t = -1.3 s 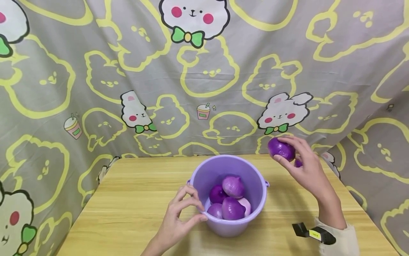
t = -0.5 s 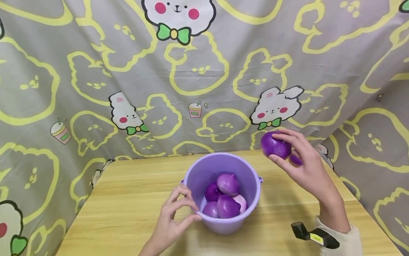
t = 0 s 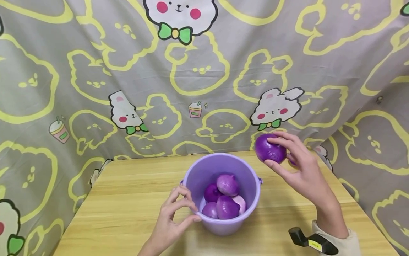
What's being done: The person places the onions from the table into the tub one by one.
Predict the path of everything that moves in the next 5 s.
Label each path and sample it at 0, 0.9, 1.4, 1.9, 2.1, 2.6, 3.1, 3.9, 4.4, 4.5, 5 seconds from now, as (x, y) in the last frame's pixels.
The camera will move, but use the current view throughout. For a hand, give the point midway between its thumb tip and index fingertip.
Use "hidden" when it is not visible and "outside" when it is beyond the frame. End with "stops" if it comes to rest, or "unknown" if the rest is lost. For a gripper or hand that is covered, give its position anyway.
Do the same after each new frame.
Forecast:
purple onion: (270, 149) (257, 155) (249, 159) (244, 161) (242, 163) (239, 164) (235, 167) (227, 172) (225, 175) (224, 176) (220, 180)
right hand: (271, 155) (256, 161) (248, 165) (242, 169) (240, 170) (236, 172) (233, 175) (224, 180) (221, 182) (221, 183) (216, 188)

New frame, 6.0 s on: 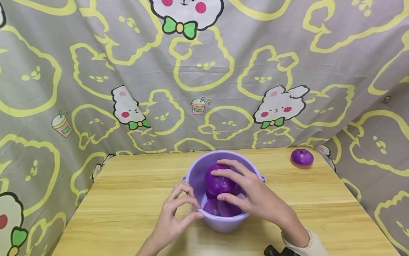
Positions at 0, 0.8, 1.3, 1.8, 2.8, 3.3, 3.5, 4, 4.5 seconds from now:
purple onion: (220, 181) (207, 189) stops
right hand: (216, 188) (219, 188) (234, 176) (254, 164) (282, 153) (289, 149) (290, 149) (290, 149) (296, 147)

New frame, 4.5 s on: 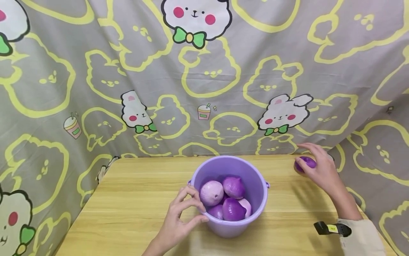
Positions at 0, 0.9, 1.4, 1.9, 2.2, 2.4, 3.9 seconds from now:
right hand: (300, 153) (305, 157) (301, 162) (301, 164) (301, 164) (301, 163) (302, 158)

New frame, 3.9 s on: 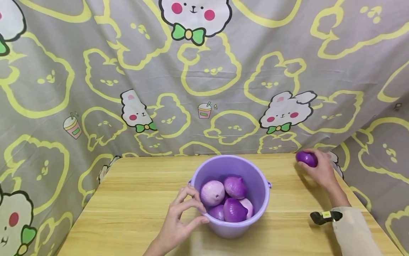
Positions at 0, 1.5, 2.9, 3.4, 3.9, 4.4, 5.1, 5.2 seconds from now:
purple onion: (307, 159) (305, 156) (308, 152) (306, 151) (306, 150) (304, 150) (299, 151) (299, 151)
right hand: (306, 157) (304, 156) (305, 152) (304, 152) (302, 151) (300, 153) (297, 155) (297, 155)

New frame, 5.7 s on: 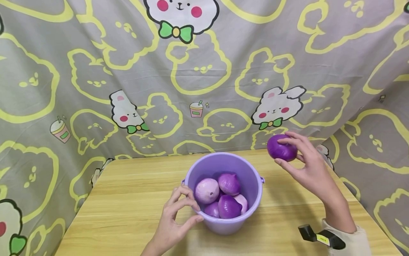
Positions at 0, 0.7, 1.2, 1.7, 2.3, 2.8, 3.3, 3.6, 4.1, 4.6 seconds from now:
purple onion: (282, 149) (270, 154) (268, 154) (265, 156) (261, 159) (255, 163) (250, 168) (247, 171) (242, 190) (242, 190)
left hand: (201, 217) (202, 216) (202, 216) (201, 217) (202, 217) (202, 217) (202, 217) (202, 217) (202, 217) (198, 209)
right hand: (279, 153) (268, 158) (265, 160) (262, 163) (259, 167) (253, 173) (248, 178) (246, 180) (249, 181) (258, 172)

